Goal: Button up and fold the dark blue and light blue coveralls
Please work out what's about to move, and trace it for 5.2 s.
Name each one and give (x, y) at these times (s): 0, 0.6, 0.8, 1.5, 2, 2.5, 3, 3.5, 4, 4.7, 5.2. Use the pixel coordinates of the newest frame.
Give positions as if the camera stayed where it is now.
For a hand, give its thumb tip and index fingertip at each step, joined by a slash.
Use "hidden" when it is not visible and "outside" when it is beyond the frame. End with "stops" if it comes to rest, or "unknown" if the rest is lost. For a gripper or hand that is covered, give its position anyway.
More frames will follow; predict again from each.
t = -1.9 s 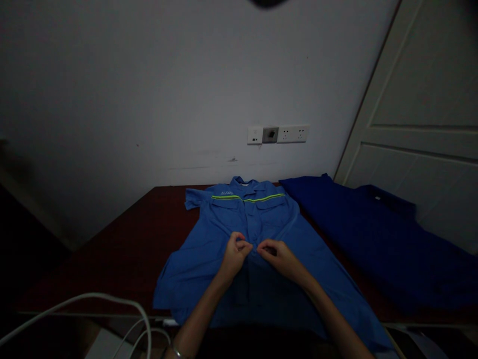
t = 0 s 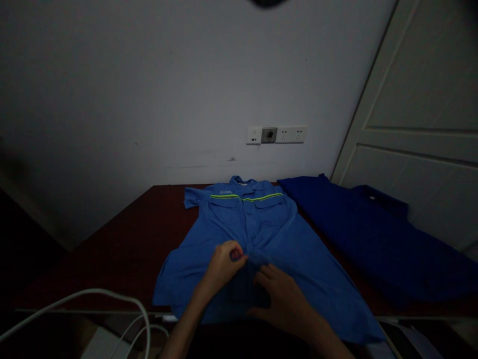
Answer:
light blue work shirt: (252, 253) (252, 251) (253, 251) (253, 245) (252, 244) (253, 245) stops
left hand: (247, 260)/(243, 261) (245, 311)/(251, 283) (240, 304)/(245, 280) (235, 226)/(239, 226) (245, 230)/(249, 230) (254, 232)/(257, 227) (252, 233)/(256, 230) (253, 236)/(257, 234) (251, 217)/(253, 216) (256, 230)/(259, 230) (254, 228)/(256, 228)
right hand: (253, 317)/(255, 290) (266, 327)/(256, 289) (269, 316)/(258, 292) (276, 240)/(272, 224) (258, 232)/(255, 228) (258, 230)/(258, 227) (259, 235)/(257, 230) (259, 237)/(258, 236) (278, 248)/(276, 243) (271, 220)/(268, 219) (262, 204)/(265, 206)

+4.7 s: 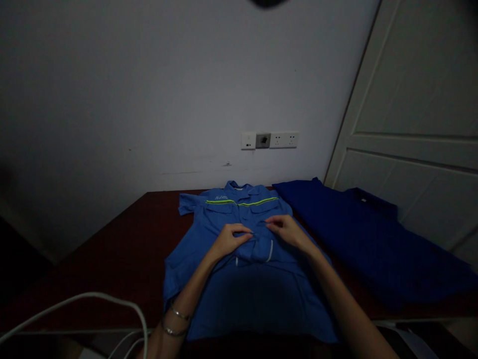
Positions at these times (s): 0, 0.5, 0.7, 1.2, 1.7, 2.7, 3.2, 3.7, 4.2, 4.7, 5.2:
left hand: (252, 235)/(255, 235) (250, 233)/(252, 234) (250, 234)/(253, 233) (248, 235)/(250, 232) (248, 235)/(249, 234) (249, 234)/(249, 234) (248, 231)/(247, 234) (245, 233)/(247, 235) (247, 229)/(252, 230) (249, 231)/(248, 228) (246, 232)/(247, 229)
right hand: (266, 225)/(264, 223) (257, 209)/(261, 210) (254, 218)/(255, 220) (253, 227)/(252, 230) (252, 229)/(251, 234) (250, 234)/(246, 230) (250, 233)/(249, 228) (254, 234)/(249, 235) (258, 230)/(252, 228) (257, 236)/(248, 228) (251, 232)/(245, 226)

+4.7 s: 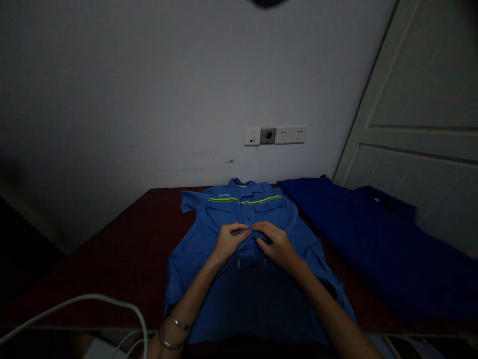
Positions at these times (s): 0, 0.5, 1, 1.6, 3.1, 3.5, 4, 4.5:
light blue work shirt: (252, 253) (251, 254) (249, 259) (251, 264) (251, 274) (250, 268) (251, 272) (253, 246)
left hand: (251, 232)/(250, 229) (248, 233)/(249, 230) (244, 254)/(247, 252) (159, 320)/(168, 279) (164, 279)/(169, 278) (159, 284)/(152, 283) (188, 243)/(178, 230) (227, 162)/(228, 160)
right hand: (260, 238)/(250, 230) (254, 234)/(247, 228) (255, 271)/(248, 254) (375, 341)/(350, 302) (354, 295)/(345, 299) (361, 298)/(357, 292) (336, 276)/(328, 255) (273, 198)/(271, 197)

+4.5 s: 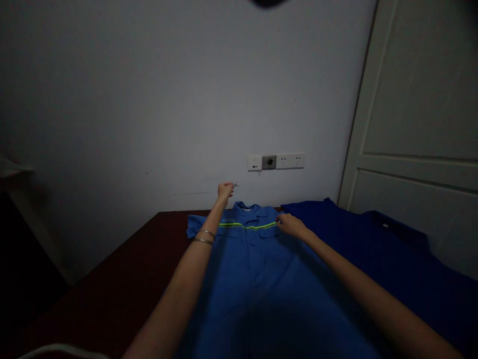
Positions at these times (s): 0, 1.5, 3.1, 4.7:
light blue work shirt: (260, 276) (245, 256) hidden (242, 260)
left hand: (233, 188)/(234, 186) (231, 204)/(232, 204) unknown
right hand: (278, 224)/(276, 223) (263, 206)/(262, 205) unknown

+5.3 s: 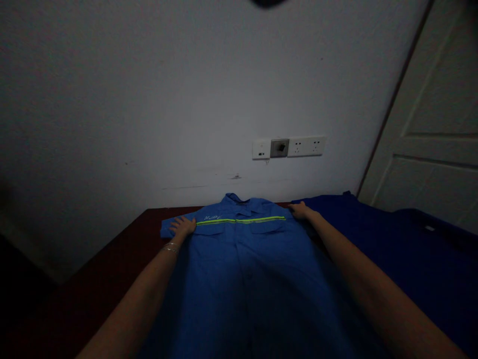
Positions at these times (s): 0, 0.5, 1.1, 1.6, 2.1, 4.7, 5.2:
light blue work shirt: (243, 269) (243, 266) (242, 269) (243, 271) (243, 272) (254, 316) (247, 308)
left hand: (194, 218)/(181, 218) (191, 218)/(182, 216) (190, 218)/(182, 217) (196, 221)/(188, 219) (197, 221)/(189, 218) (190, 253)/(191, 254) (183, 242)/(185, 244)
right hand: (295, 213)/(290, 211) (293, 194)/(295, 194) (305, 205)/(309, 205) (298, 199)/(297, 197) (308, 206)/(306, 191) outside outside

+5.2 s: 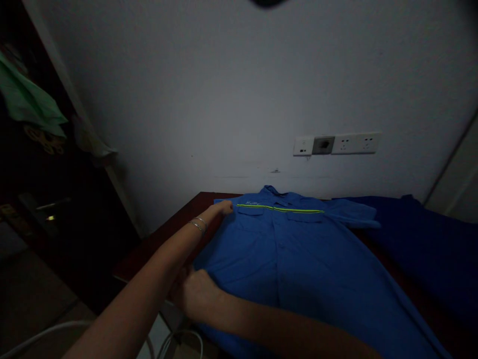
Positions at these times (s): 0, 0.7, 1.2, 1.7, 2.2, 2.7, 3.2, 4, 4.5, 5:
light blue work shirt: (282, 263) (275, 253) (276, 251) (282, 244) (273, 235) (273, 235) (273, 234) stops
left hand: (232, 214)/(233, 215) (255, 207)/(250, 203) (264, 208)/(262, 206) (275, 204)/(277, 199) (265, 188)/(263, 187) (263, 188)/(264, 188) (269, 186)/(263, 188) (262, 194)/(261, 193) (262, 188)/(263, 189) (264, 188)/(263, 193)
right hand: (175, 302)/(175, 300) (282, 234)/(276, 232) (308, 228)/(305, 222) (308, 212)/(307, 214) (296, 192)/(295, 191) (288, 193)/(293, 192) (292, 196)/(293, 191) (291, 188)/(292, 190) stops

